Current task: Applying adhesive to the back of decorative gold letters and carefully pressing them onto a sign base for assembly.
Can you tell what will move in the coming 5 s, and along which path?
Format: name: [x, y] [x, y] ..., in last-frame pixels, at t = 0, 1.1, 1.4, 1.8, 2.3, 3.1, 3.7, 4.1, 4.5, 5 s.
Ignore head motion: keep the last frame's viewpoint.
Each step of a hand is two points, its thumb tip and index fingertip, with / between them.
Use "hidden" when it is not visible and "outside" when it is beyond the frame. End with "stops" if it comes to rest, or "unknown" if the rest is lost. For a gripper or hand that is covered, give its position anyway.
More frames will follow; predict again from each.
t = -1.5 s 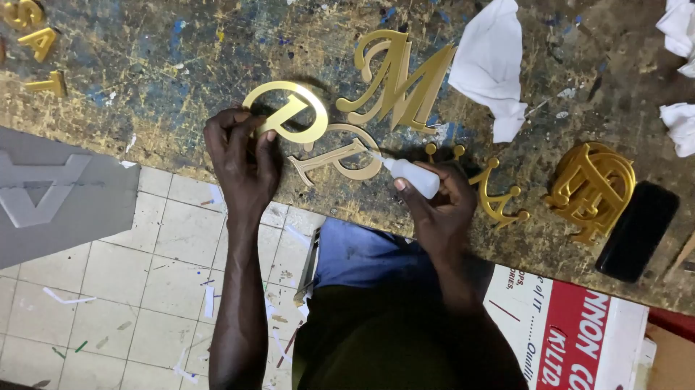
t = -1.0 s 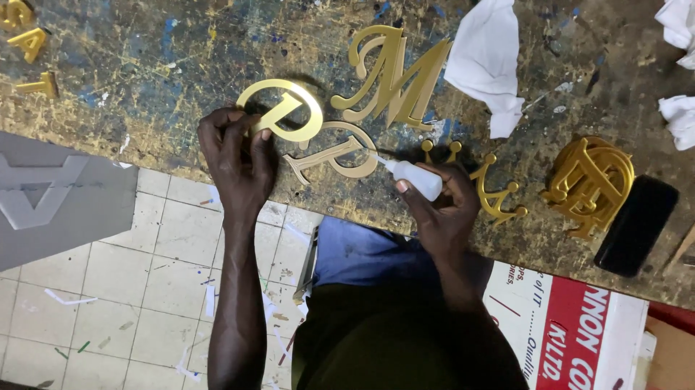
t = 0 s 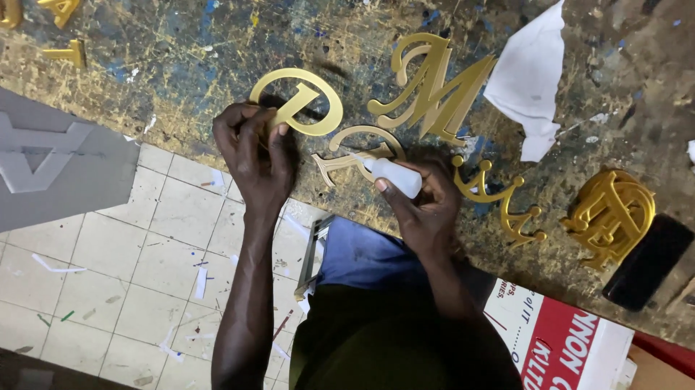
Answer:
small white glue bottle: [396, 177] [408, 168] [419, 167] [437, 169] [454, 182] [470, 212] [455, 225] [440, 220] [429, 213] [425, 203]
right hand: [380, 182]/[397, 165] [392, 172]/[408, 155] [404, 167]/[418, 152] [419, 171]/[438, 157] [439, 180]/[454, 167] [452, 212]/[467, 199] [435, 226]/[451, 211] [421, 221]/[437, 205] [410, 216]/[424, 200] [406, 207]/[421, 190]

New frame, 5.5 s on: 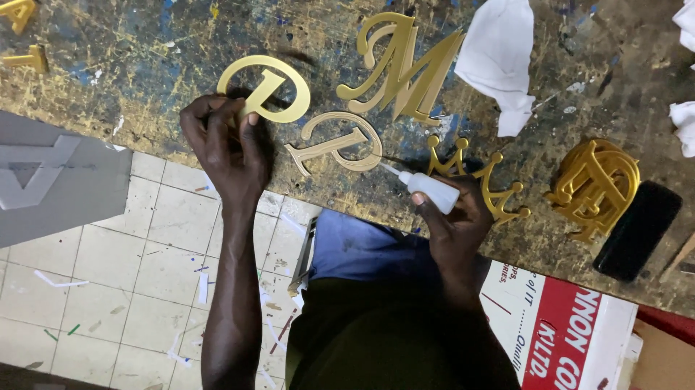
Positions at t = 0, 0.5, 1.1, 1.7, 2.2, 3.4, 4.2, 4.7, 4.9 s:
gold script letter P: [263, 91] [263, 90] [260, 94] [253, 98] [237, 103] [363, 126] [326, 152] [335, 144] [336, 145]
small white glue bottle: [433, 192] [433, 197] [430, 199] [400, 175] [346, 93] [296, 52] stops
left hand: [250, 112]/[245, 105] [251, 112]/[244, 103] [248, 113]/[240, 104] [240, 118]/[234, 108] [220, 119]/[219, 107] [283, 170]/[264, 151] [303, 190]/[265, 151] [314, 180]/[280, 148] [315, 181]/[282, 149]
right hand: [416, 196]/[434, 181] [416, 201]/[435, 188] [414, 203]/[430, 189] [384, 189]/[401, 162] [333, 108]/[363, 70] [412, 142]/[415, 118] [371, 165]/[371, 135] [361, 174]/[374, 123] [365, 172]/[375, 125]

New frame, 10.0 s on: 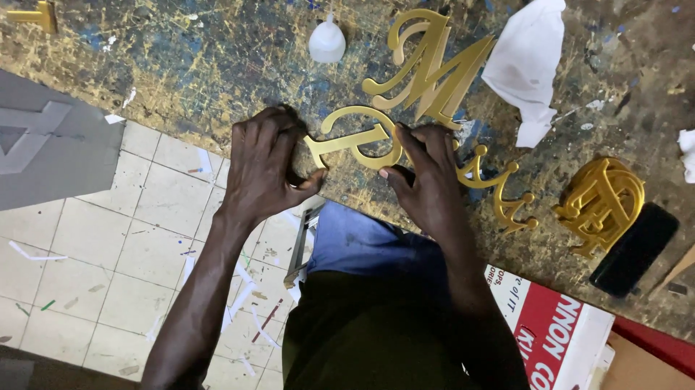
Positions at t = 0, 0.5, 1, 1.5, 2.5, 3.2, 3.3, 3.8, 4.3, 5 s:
gold script letter P: [356, 139] [357, 147] [364, 154] stops
left hand: [324, 170]/[301, 136] [327, 180]/[305, 146] [334, 187]/[313, 152] stops
right hand: [381, 168]/[396, 128] [384, 173]/[396, 133] [392, 181]/[402, 139] [393, 188]/[403, 144] [404, 183]/[402, 153] [406, 177]/[397, 178] [405, 174]/[397, 176] [401, 170]/[395, 172] stops

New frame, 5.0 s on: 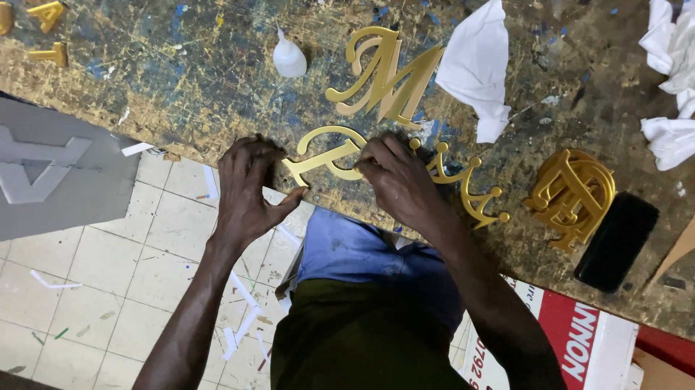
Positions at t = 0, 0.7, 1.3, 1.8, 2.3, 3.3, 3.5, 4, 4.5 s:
left hand: [307, 190]/[283, 157] [309, 189]/[284, 158] [307, 190]/[283, 159] [306, 186]/[286, 156] [320, 136]/[317, 124] [321, 138]/[324, 124] [319, 140]/[319, 122] [307, 192]/[292, 155] [305, 193]/[287, 155]

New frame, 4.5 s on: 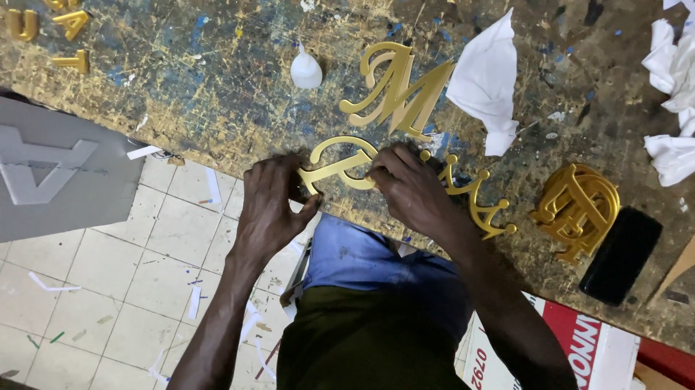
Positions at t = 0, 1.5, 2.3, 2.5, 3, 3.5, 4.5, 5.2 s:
left hand: [317, 201]/[301, 163] [326, 200]/[315, 163] [323, 198]/[316, 173] [325, 199]/[310, 170] [320, 199]/[311, 175] stops
right hand: [372, 180]/[376, 181] [408, 206]/[408, 215] [394, 210]/[388, 206] [388, 210]/[386, 207] [388, 181]/[385, 177] [365, 187]/[367, 185] [349, 166]/[352, 168] [352, 165]/[346, 165]

